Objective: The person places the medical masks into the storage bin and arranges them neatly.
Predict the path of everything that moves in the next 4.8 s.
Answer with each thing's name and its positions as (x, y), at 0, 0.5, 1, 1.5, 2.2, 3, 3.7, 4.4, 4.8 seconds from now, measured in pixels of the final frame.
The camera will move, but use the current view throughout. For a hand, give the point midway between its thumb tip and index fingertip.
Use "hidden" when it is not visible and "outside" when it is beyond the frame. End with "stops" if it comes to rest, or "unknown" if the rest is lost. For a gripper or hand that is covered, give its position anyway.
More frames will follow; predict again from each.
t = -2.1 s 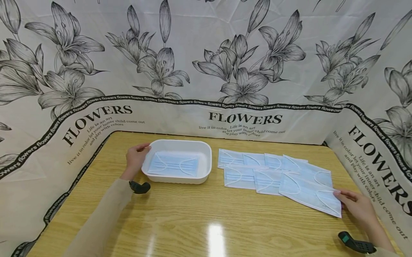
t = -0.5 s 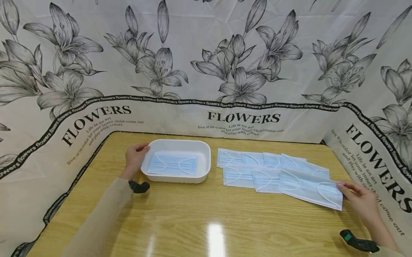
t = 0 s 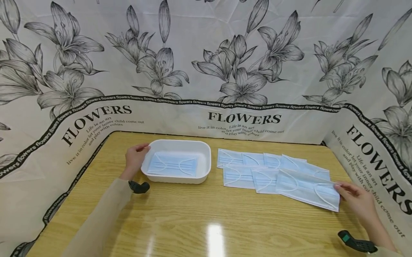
light blue medical mask: (308, 190) (306, 186) (297, 180) (284, 175) (261, 168) (236, 164) (221, 162) (211, 156) (204, 153)
right hand: (338, 184) (336, 181) (329, 177) (314, 170) (290, 161) (263, 156) (249, 153) (240, 146) (233, 144)

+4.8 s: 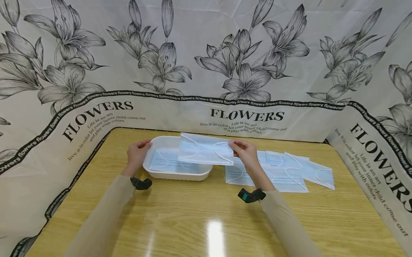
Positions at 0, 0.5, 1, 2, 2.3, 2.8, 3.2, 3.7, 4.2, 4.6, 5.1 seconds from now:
light blue medical mask: (206, 150) (194, 153) (186, 155) (175, 157) (174, 157) (172, 158) (172, 159) (173, 161) stops
right hand: (235, 142) (224, 143) (214, 146) (203, 146) (202, 146) (199, 147) (198, 147) (197, 149) (198, 150) (200, 149) (206, 146)

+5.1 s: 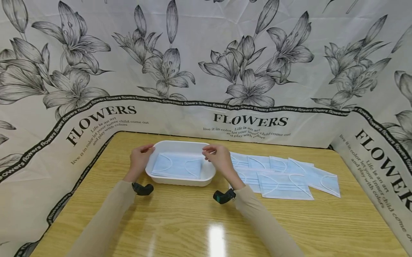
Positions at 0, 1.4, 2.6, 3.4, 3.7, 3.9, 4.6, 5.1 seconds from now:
right hand: (209, 151) (240, 158) (275, 172) (293, 176) (298, 175) (300, 175) (302, 174) (304, 174)

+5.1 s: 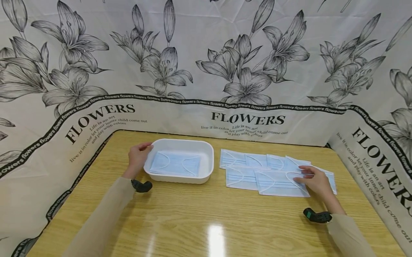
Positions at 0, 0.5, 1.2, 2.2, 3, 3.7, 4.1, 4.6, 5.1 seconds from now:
light blue medical mask: (281, 183) (282, 183) (281, 183) (282, 184) (272, 179) (254, 170) (247, 164) (235, 162) (223, 160)
right hand: (301, 172) (302, 172) (304, 173) (305, 175) (298, 169) (281, 160) (275, 155) (263, 151) (250, 150)

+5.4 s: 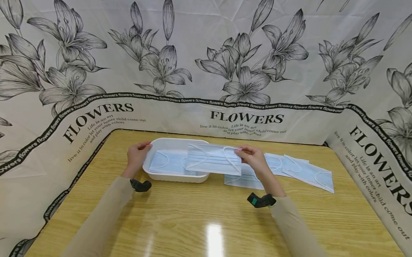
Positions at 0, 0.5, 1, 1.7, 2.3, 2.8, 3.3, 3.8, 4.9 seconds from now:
light blue medical mask: (214, 159) (202, 159) (191, 158) (176, 158) (173, 159) (172, 161) stops
right hand: (241, 149) (229, 149) (218, 148) (204, 148) (201, 148) (198, 151) (198, 152) (200, 153) (207, 152)

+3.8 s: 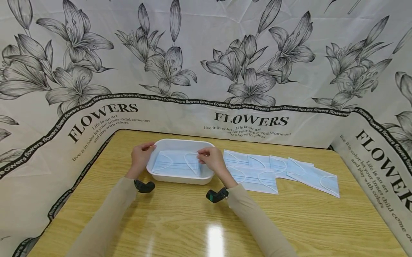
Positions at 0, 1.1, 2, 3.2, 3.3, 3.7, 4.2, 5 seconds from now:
right hand: (204, 154) (211, 153) (230, 157) (253, 171) (256, 171) (267, 175) (274, 175) (278, 172)

